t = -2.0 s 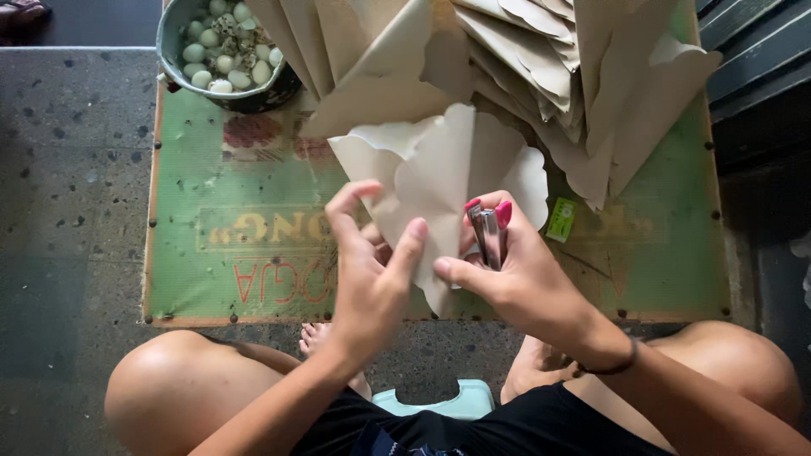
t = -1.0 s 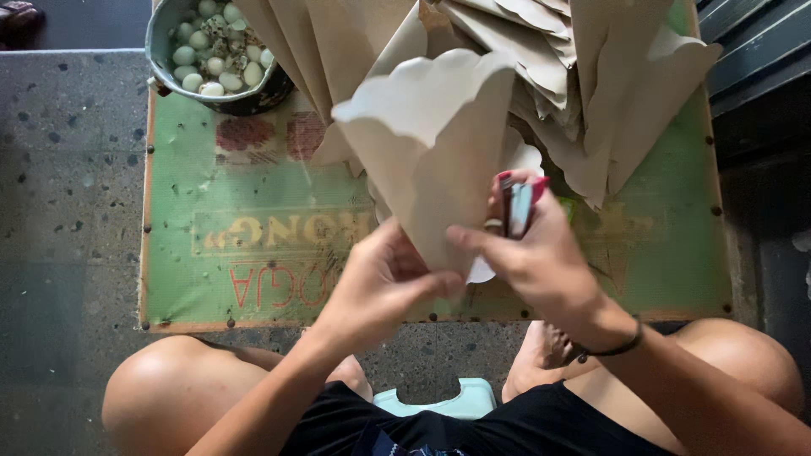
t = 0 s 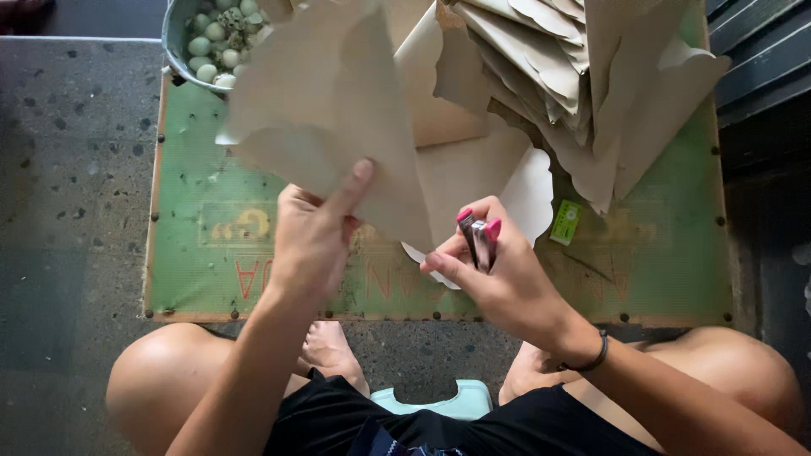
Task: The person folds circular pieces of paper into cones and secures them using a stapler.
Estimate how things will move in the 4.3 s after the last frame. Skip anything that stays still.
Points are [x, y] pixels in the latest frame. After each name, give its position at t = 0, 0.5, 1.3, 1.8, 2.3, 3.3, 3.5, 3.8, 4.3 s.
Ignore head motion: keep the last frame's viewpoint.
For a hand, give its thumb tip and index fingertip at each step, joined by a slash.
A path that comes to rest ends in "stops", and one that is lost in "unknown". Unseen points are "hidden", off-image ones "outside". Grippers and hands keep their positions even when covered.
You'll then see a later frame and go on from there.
pink and metal stapler: [480, 239] [443, 262] [439, 274] [439, 275] [498, 358] [511, 282] [521, 261] [509, 286] [513, 279]
brown scalloped paper cone: [336, 120] [324, 119] [320, 125] [326, 126] [366, 130] [461, 246] [456, 245] [462, 250] [461, 251]
left hand: [372, 173]/[378, 169] [364, 167]/[359, 161] [374, 194]/[373, 187] [370, 188]/[378, 175] [344, 185]/[343, 237] [436, 299]/[450, 309] [439, 299]/[439, 312] [449, 304]/[425, 317] [412, 346]/[462, 272]
right hand: [429, 262]/[459, 234] [434, 265]/[425, 254] [419, 285]/[420, 265] [420, 283]/[420, 274] [498, 410]/[484, 369] [488, 315]/[471, 273] [491, 301]/[482, 260] [486, 323]/[473, 286] [483, 317]/[472, 289]

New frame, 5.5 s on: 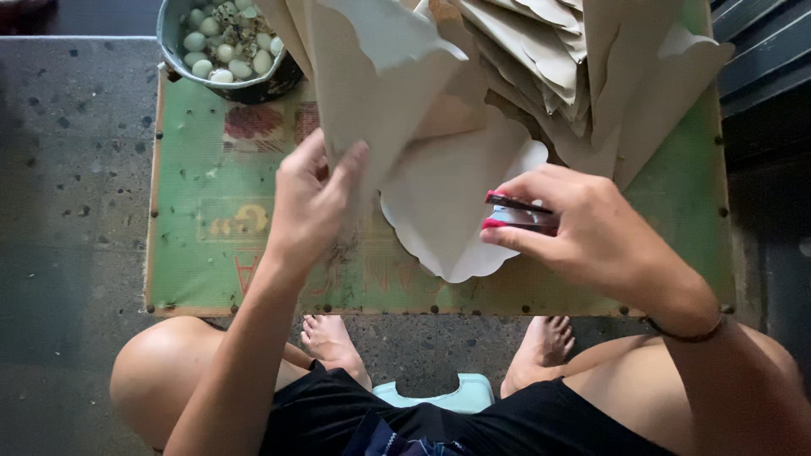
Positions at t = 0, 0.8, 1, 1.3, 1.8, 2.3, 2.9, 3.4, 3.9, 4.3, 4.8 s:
pink and metal stapler: [521, 215] [441, 236] [444, 233] [451, 227] [450, 238] [560, 214] [442, 334] [703, 286] [429, 247] [456, 201] [461, 195]
brown scalloped paper cone: [374, 95] [323, 151] stops
stack of scalloped paper sheets: [456, 196] [456, 196] [478, 197] [481, 194] [495, 201] [517, 264] [410, 249] [566, 143] [458, 182] [462, 174] [472, 175]
left hand: [367, 153]/[379, 152] [397, 198]/[388, 199] [404, 196]/[398, 198] [409, 191]/[408, 191] [414, 197]/[416, 194] [402, 194]/[409, 167] [357, 146]/[411, 158] [353, 156]/[403, 160] [388, 180]/[424, 192] [410, 191]/[414, 190] [417, 190]/[414, 190]
right hand: [486, 241]/[492, 209] [415, 254]/[429, 233] [418, 249]/[429, 236] [424, 255]/[435, 246] [448, 253]/[458, 239] [546, 284]/[530, 272] [447, 326]/[462, 322] [587, 235]/[657, 243] [397, 275]/[423, 250] [430, 210]/[429, 214] [429, 209]/[430, 207]

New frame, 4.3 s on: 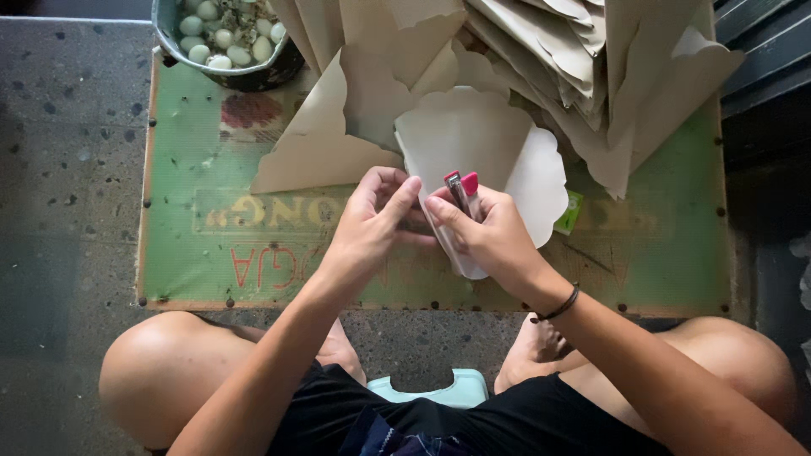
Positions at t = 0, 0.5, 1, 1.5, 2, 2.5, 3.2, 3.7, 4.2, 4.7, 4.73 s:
pink and metal stapler: [463, 194] [468, 189] [502, 162] [538, 151] [591, 134] [510, 179] [546, 171] [590, 132] [439, 245] stops
stack of scalloped paper sheets: [479, 165] [488, 166] [498, 211] stops
brown scalloped paper cone: hidden hidden [466, 159] [486, 153] [482, 167] [462, 143] [469, 147] [440, 125] [432, 114] stops
left hand: [417, 183]/[419, 182] [423, 182]/[419, 182] [402, 190]/[378, 161] [469, 220]/[448, 181] [446, 218]/[457, 213] [446, 217]/[466, 224] [445, 230]/[450, 230] [430, 205]/[437, 192] [422, 203]/[417, 201] [438, 208]/[430, 209] [438, 208]/[430, 209]
right hand: [436, 203]/[434, 207] [434, 201]/[435, 200] [479, 177]/[479, 189] [514, 163]/[513, 171] [574, 144]/[579, 143] [481, 195]/[478, 206] [465, 193]/[486, 191] [583, 117]/[569, 131] [423, 265]/[422, 236] [420, 257]/[416, 235] [421, 257]/[416, 237]

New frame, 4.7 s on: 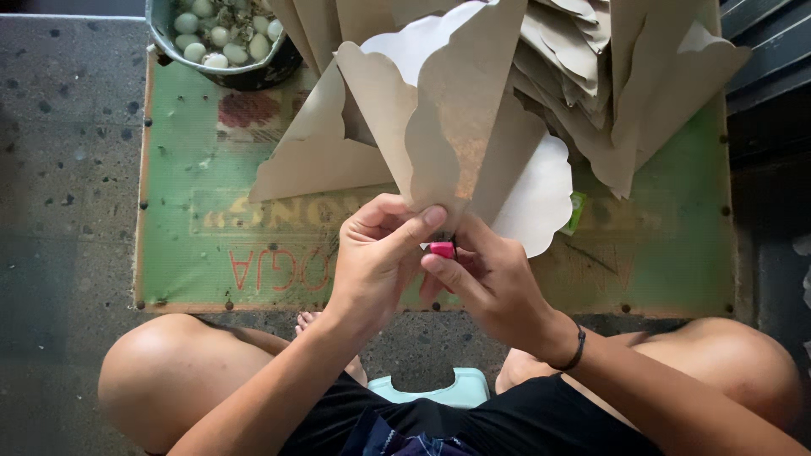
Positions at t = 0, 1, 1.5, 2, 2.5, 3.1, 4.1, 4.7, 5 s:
pink and metal stapler: [441, 250] [574, 160] [648, 146] [495, 232] [506, 196] [572, 200] [581, 214] [527, 251] [545, 225]
brown scalloped paper cone: [436, 114] [472, 145] [446, 152] [417, 153] [421, 118] [518, 204] [497, 199] [498, 219] [488, 207]
left hand: [438, 210]/[430, 211] [449, 249]/[460, 222] [426, 204]/[468, 204] [382, 161]/[377, 209] [429, 210]/[442, 215] [442, 252]/[472, 227] [439, 242]/[446, 256] [445, 260]/[431, 262] [441, 242]/[419, 262]
right hand: [421, 261]/[416, 239] [520, 164]/[523, 174] [554, 135]/[604, 137] [425, 252]/[442, 202] [457, 218]/[487, 203] [538, 233]/[534, 180] [551, 240]/[534, 195] [507, 288]/[485, 236] [517, 255]/[505, 218]

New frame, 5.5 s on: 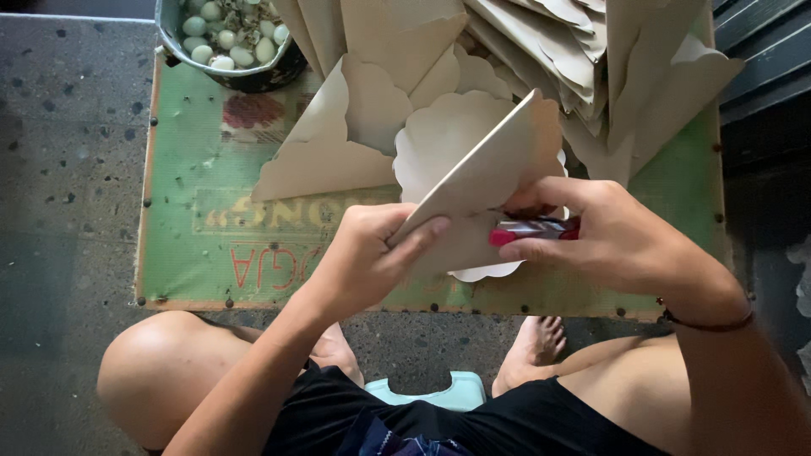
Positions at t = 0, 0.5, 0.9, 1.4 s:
pink and metal stapler: [532, 229] [524, 252] [514, 251] [513, 249]
brown scalloped paper cone: [488, 193] [490, 208] stops
left hand: [441, 224]/[414, 251] [459, 268]/[463, 240] [457, 261]/[457, 254] [449, 254]/[436, 252]
right hand: [503, 259]/[491, 222] [503, 282]/[487, 246] [493, 285]/[475, 247] [492, 278]/[476, 240]

